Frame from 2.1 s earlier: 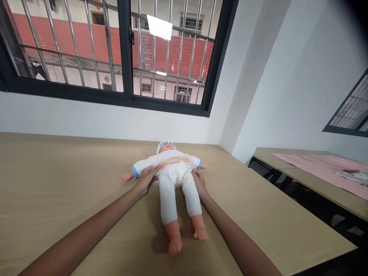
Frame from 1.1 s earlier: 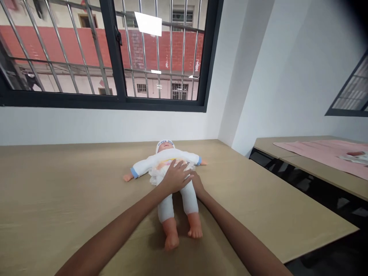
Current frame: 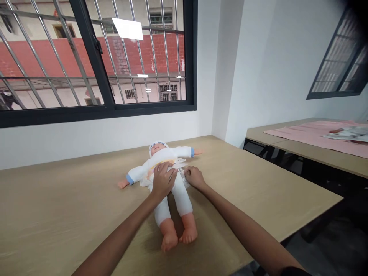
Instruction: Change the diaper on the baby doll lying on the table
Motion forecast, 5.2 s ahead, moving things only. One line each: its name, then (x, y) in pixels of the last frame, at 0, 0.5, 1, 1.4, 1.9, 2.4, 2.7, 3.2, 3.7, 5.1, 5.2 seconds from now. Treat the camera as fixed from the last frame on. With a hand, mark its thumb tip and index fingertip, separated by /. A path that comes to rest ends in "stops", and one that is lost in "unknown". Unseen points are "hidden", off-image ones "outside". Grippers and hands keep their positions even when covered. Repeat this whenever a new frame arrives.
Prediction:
left hand: (175, 171)/(177, 173) (177, 171)/(178, 172) (178, 172)/(179, 173) (179, 173)/(180, 173) (189, 182)/(187, 178) (183, 168)/(186, 169) (180, 164)/(181, 167) (192, 177)/(185, 173) (184, 164)/(183, 168) (189, 167)/(189, 167) (192, 172)/(188, 173)
right hand: (186, 172)/(184, 174) (183, 183)/(178, 175) (188, 181)/(184, 173) (185, 176)/(181, 169) (187, 174)/(185, 172) (190, 172)/(189, 167) (194, 166)/(191, 160) (192, 165)/(190, 158) (192, 167)/(188, 158) (193, 162)/(191, 155) (193, 162)/(193, 155)

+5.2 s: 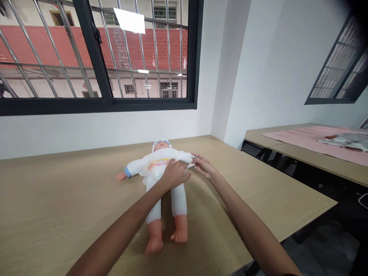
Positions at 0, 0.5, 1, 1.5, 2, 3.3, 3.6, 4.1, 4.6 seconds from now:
left hand: (190, 172)/(185, 172) (189, 169)/(188, 167) (188, 169)/(185, 165) (188, 172)/(185, 172) (185, 168)/(184, 172) (191, 176)/(190, 174) (192, 172)/(190, 174) (196, 183)/(188, 182) (198, 182)/(193, 182)
right hand: (191, 161)/(191, 154) (192, 160)/(192, 154) (192, 161)/(192, 155) (191, 162)/(191, 155) (188, 164)/(187, 156) (179, 160)/(176, 156) (181, 158)/(175, 155) (181, 161)/(174, 159) (173, 160)/(169, 155)

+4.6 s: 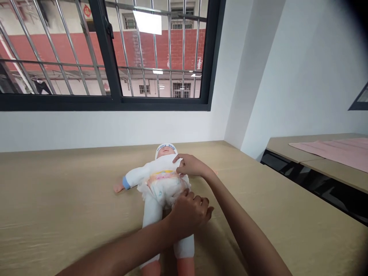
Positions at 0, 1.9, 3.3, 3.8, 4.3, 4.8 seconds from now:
left hand: (210, 207)/(203, 206) (152, 189)/(156, 187) (128, 189)/(139, 186) (123, 187)/(136, 180) (123, 186)/(132, 180) (127, 186)/(131, 180)
right hand: (179, 172)/(175, 165) (161, 206)/(152, 177) (144, 204)/(132, 203) (147, 197)/(140, 189) (137, 185)/(137, 186) (146, 183)/(152, 187)

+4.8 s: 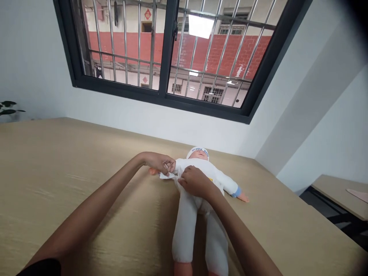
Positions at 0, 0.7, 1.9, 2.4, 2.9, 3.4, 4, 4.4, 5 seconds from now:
left hand: (168, 177)/(171, 173) (172, 175)/(173, 172) (176, 177)/(178, 173) (175, 178)/(175, 174) (174, 177)/(173, 175) (172, 176)/(174, 171) (179, 179)/(177, 176) (181, 182)/(179, 180) (182, 185)/(181, 182)
right hand: (180, 180)/(184, 186) (178, 176)/(177, 175) (185, 174)/(186, 176) (190, 171)/(192, 174) (191, 172)/(186, 171) (175, 180)/(173, 177) (185, 165)/(183, 167) (189, 173)/(183, 174) (192, 168)/(187, 164)

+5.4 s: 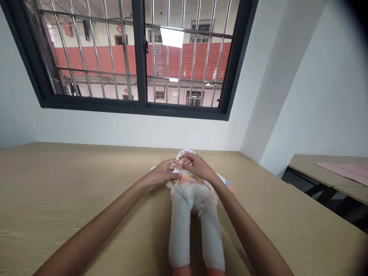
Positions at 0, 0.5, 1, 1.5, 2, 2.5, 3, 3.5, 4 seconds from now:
left hand: (184, 176)/(182, 171) (195, 181)/(186, 175) (189, 184)/(185, 176) (183, 184)/(185, 179) (182, 185)/(180, 184) (182, 181)/(178, 183) (184, 179)/(180, 180) (187, 182)/(182, 178) (189, 177)/(180, 180)
right hand: (181, 166)/(178, 161) (193, 178)/(185, 173) (190, 176)/(185, 167) (193, 178)/(188, 171) (193, 178)/(188, 172) (194, 179)/(188, 173) (194, 182)/(190, 174) (193, 183)/(189, 174) (191, 180)/(187, 172)

